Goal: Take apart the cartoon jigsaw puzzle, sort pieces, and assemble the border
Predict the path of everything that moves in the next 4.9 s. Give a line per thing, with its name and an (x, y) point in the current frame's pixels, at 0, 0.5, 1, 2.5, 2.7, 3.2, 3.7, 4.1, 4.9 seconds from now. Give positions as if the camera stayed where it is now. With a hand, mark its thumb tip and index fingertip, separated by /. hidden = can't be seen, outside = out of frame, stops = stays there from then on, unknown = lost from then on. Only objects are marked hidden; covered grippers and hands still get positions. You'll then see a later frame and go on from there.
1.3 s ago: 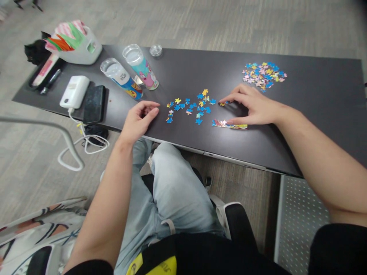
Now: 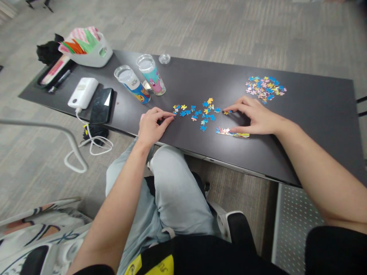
orange, yellow and blue puzzle piece: (226, 113) (226, 113) (226, 113) (227, 111) (227, 111) (219, 115) (214, 116) (209, 117) (209, 117)
left hand: (171, 118)/(174, 117) (167, 115)/(169, 112) (173, 120)/(170, 114) (205, 141)/(195, 112) (204, 141)/(193, 109) (204, 137)/(194, 109) (219, 141)/(215, 120) (171, 110)/(171, 105) (204, 110)/(203, 108)
right hand: (228, 130)/(221, 113) (228, 131)/(220, 113) (228, 130)/(222, 112) (226, 125)/(221, 106) (228, 116)/(224, 108) (225, 119)/(218, 112) (226, 123)/(219, 118) stops

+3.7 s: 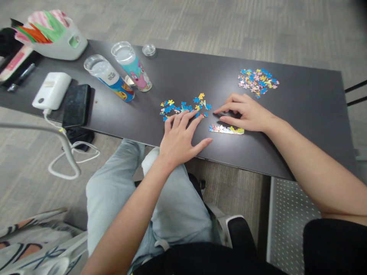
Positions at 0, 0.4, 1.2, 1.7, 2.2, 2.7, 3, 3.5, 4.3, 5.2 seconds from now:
yellow and blue puzzle piece: hidden hidden hidden (193, 106) (193, 106) (198, 112) (198, 128) stops
left hand: (212, 141)/(207, 118) (159, 109)/(159, 103) (195, 107)/(194, 105) (194, 107)/(194, 105) (192, 107)/(190, 106) (191, 112)/(195, 108) (195, 126)/(195, 124) (153, 107)/(151, 107) (159, 111)/(159, 109) (163, 122)/(168, 118)

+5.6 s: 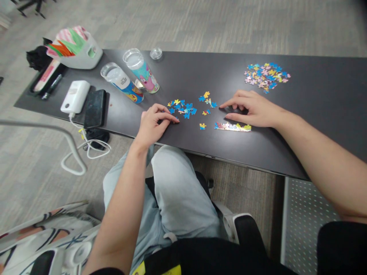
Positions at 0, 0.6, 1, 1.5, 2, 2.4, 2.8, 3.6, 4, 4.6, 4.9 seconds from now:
blue puzzle piece with orange tip: (177, 121) (177, 119) (190, 121) (216, 127) stops
orange, yellow and blue puzzle piece: (206, 112) (206, 112) (206, 112) (206, 112) (206, 112) (206, 112) (207, 112) (210, 114) (209, 115) (207, 123) (209, 122)
left hand: (169, 120)/(175, 121) (176, 121)/(173, 118) (188, 122)/(189, 123) (213, 124)/(213, 126) (212, 125)/(212, 125) (202, 125)/(200, 121) (202, 115)/(202, 113) (206, 117)/(210, 114) (206, 119)/(209, 117) (206, 123)/(208, 122) (205, 122)/(208, 120)
right hand: (224, 119)/(218, 112) (224, 118)/(217, 112) (224, 118)/(217, 111) (224, 126)/(218, 110) stops

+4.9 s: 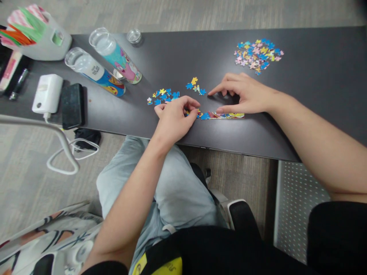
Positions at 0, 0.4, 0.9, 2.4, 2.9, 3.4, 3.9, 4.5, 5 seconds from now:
yellow puzzle piece: (194, 81) (194, 81) (194, 81) (194, 81) (194, 81) (194, 81) (194, 81) (195, 82) (206, 87)
left hand: (195, 112)/(197, 110) (198, 116)/(196, 112) (202, 117)/(201, 113) (192, 116)/(197, 116) (194, 120)/(200, 120) (195, 122)/(202, 120) (199, 126)/(207, 124) (197, 119)/(201, 107) (195, 117)/(198, 114)
right hand: (214, 116)/(208, 98) (214, 117)/(209, 98) (214, 116)/(208, 98) (214, 116)/(207, 98) (214, 116)/(208, 98) (214, 116)/(207, 99) (216, 99)/(210, 88) (196, 84)/(196, 81) (202, 92)/(211, 87)

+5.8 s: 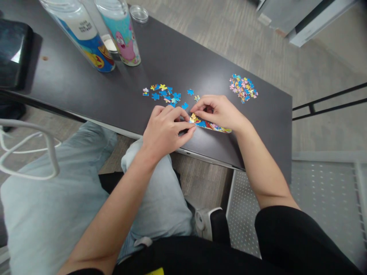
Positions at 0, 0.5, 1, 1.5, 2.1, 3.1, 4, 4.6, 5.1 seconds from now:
pale green patterned puzzle piece: (197, 98) (197, 98) (198, 98) (206, 95) (206, 98) (205, 98) (200, 105) (196, 108) (194, 109)
left hand: (191, 126)/(194, 132) (192, 126)/(195, 133) (193, 126)/(197, 130) (194, 127)/(198, 130) (192, 127)/(197, 129) (191, 126)/(195, 122) (192, 127)/(198, 121) stops
right hand: (190, 117)/(191, 115) (190, 113)/(188, 102) (194, 104)/(198, 97) (201, 99)/(207, 96) (203, 99)/(210, 98) (208, 97)/(208, 91) (199, 109)/(203, 106) (192, 113)/(195, 109) (190, 113)/(192, 108)

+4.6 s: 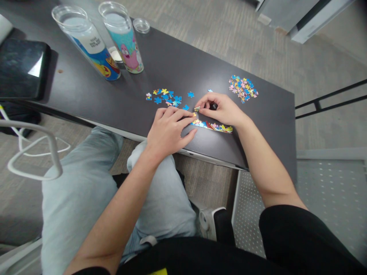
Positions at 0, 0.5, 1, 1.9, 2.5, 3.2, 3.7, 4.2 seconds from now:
blue puzzle piece: (210, 91) (210, 91) (209, 93) (207, 96) (203, 101) stops
blue puzzle piece: (191, 95) (191, 95) (191, 95) (191, 95) (191, 95) (191, 96) (197, 102) (198, 101)
left hand: (194, 128)/(201, 123) (194, 129)/(201, 123) (193, 129)/(201, 123) (193, 128)/(200, 123) (193, 129)/(198, 123) (193, 128)/(198, 120) (194, 126)/(195, 113) (174, 109)/(175, 96)
right hand: (193, 114)/(196, 110) (191, 115)/(193, 110) (190, 111)/(192, 105) (209, 99)/(205, 94) (205, 102)/(201, 97) (196, 106)/(190, 99) (198, 106)/(192, 100) (198, 107)/(194, 94)

